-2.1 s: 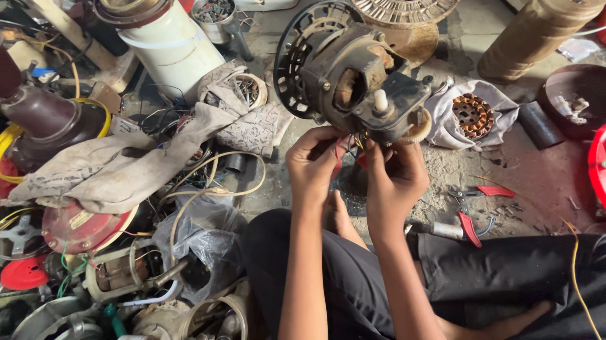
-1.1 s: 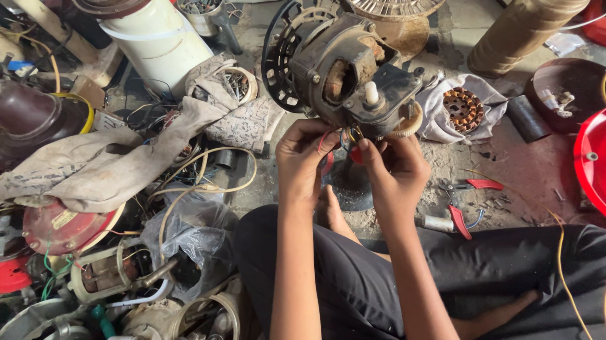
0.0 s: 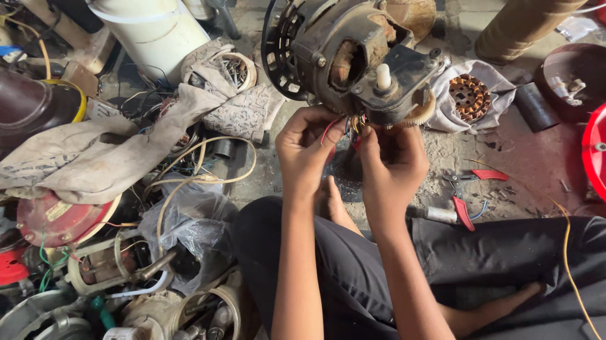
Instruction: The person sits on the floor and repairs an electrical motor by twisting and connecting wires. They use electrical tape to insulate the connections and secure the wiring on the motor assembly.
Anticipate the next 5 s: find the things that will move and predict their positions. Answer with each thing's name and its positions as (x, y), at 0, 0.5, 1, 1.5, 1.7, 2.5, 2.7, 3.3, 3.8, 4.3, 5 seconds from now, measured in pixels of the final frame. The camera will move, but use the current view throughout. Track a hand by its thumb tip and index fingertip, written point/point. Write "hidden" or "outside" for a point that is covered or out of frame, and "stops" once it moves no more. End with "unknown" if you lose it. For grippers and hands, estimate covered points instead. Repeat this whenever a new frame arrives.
left hand: (343, 125)/(335, 119) (339, 130)/(333, 121) (341, 134)/(335, 125) (345, 133)/(336, 124) (347, 129)/(337, 119) (353, 129)/(336, 124) (353, 133)/(339, 123) (351, 122)/(334, 126) (344, 126)/(332, 121) (348, 128)/(333, 125) (356, 129)/(341, 128)
right hand: (369, 129)/(376, 125) (373, 129)/(383, 120) (377, 125)/(376, 114) (371, 121)/(368, 114) (368, 117)/(364, 122) (383, 127)/(380, 123) (381, 123)/(379, 117) (381, 129)/(389, 118) (373, 128)/(384, 114) (373, 128)/(390, 108) (377, 129)/(390, 114)

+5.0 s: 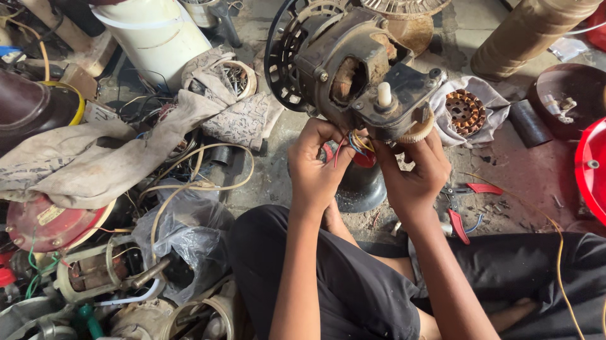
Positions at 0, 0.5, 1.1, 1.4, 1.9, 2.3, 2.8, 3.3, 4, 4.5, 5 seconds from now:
left hand: (358, 139)/(344, 138) (356, 138)/(340, 137) (358, 138)/(344, 136) (355, 139)/(341, 136) (354, 138)/(344, 138) (362, 165)/(345, 129) (353, 138)/(331, 126) (358, 137)/(335, 125) (359, 136)/(341, 127) (358, 136)/(340, 128) (365, 133)/(347, 127)
right hand: (379, 140)/(393, 126) (384, 140)/(392, 127) (382, 140)/(390, 127) (379, 140)/(387, 128) (380, 137)/(382, 131) (385, 138)/(390, 130) (377, 140)/(382, 133) (380, 140)/(376, 145) (383, 150)/(393, 137) (377, 144)/(387, 136) (395, 143)/(388, 144)

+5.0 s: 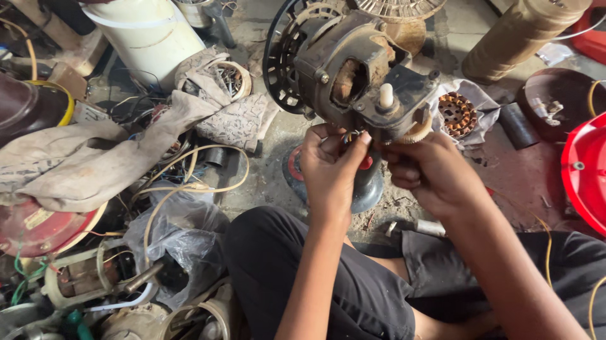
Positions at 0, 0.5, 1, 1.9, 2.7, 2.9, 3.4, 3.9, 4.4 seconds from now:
right hand: (393, 144)/(387, 145) (378, 141)/(384, 128) (389, 151)/(398, 141) (382, 144)/(387, 134) (395, 140)/(385, 150) (392, 151)/(398, 139) (385, 127)/(380, 135) (388, 144)/(386, 141) (383, 145)/(388, 135)

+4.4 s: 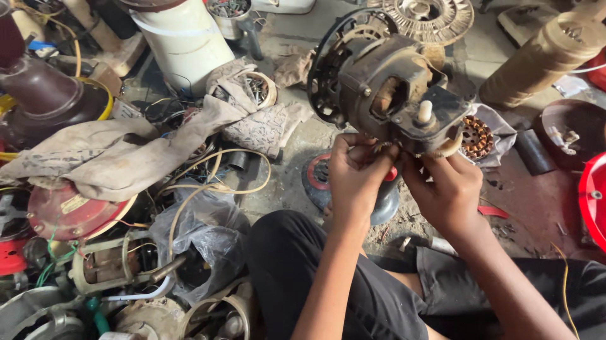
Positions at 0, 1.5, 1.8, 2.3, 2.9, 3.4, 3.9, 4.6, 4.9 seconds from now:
left hand: (393, 149)/(373, 141) (353, 146)/(352, 141) (350, 143)/(344, 144) (358, 148)/(358, 140) (377, 161)/(376, 152) (365, 151)/(365, 147) (369, 153)/(367, 148) stops
right hand: (408, 157)/(413, 147) (396, 179)/(406, 169) (397, 166)/(406, 161) (399, 164)/(393, 164) (396, 171)/(399, 167) (362, 170)/(356, 166) (357, 173)/(360, 169) (366, 168)/(383, 162) (372, 167)/(381, 166)

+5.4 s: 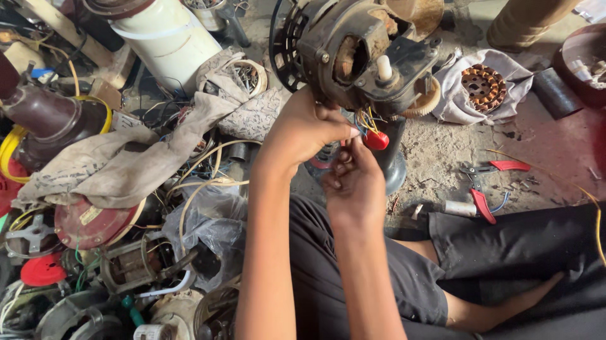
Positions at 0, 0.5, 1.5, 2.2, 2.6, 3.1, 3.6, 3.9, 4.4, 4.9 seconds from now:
dusty table fan motor on black stand: (352, 50) (349, 46) (350, 51) (352, 53) (345, 50) (344, 47) (344, 48) (343, 48) (339, 62) (339, 62)
bunch of thin coloured motor wires: (365, 121) (361, 119) (360, 122) (360, 123) (357, 121) (355, 120) (355, 120) (356, 120) (354, 120) (350, 117)
left hand: (350, 128)/(338, 108) (346, 122)/(339, 100) (348, 125)/(336, 103) (346, 125)/(333, 110) (342, 124)/(329, 108) (339, 121)/(327, 108) (342, 128)/(330, 112) (342, 128)/(329, 113) (343, 129)/(329, 117) (327, 117)/(315, 117)
right hand: (361, 142)/(353, 145) (349, 145)/(364, 142) (352, 154)/(363, 147) (354, 132)/(351, 142) (349, 157)/(356, 153) (347, 132)/(343, 135) (342, 143)/(350, 139) (350, 146)/(342, 151) (348, 155)/(358, 148) (391, 154)/(372, 169)

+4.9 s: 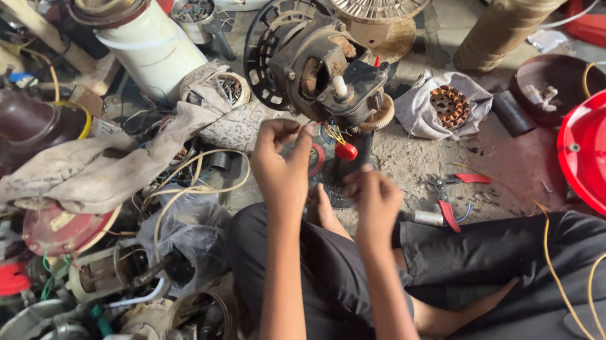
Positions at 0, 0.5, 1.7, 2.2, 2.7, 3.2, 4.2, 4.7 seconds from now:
left hand: (308, 130)/(298, 130) (328, 182)/(329, 181) (418, 291)/(412, 280) (424, 297)/(409, 289) (440, 299)/(439, 296) outside/(475, 330) outside outside
right hand: (367, 166)/(350, 180) (371, 212)/(370, 206) (463, 308)/(459, 297) (449, 320)/(452, 311) (594, 253)/(601, 243) (600, 252)/outside outside/(202, 329) outside

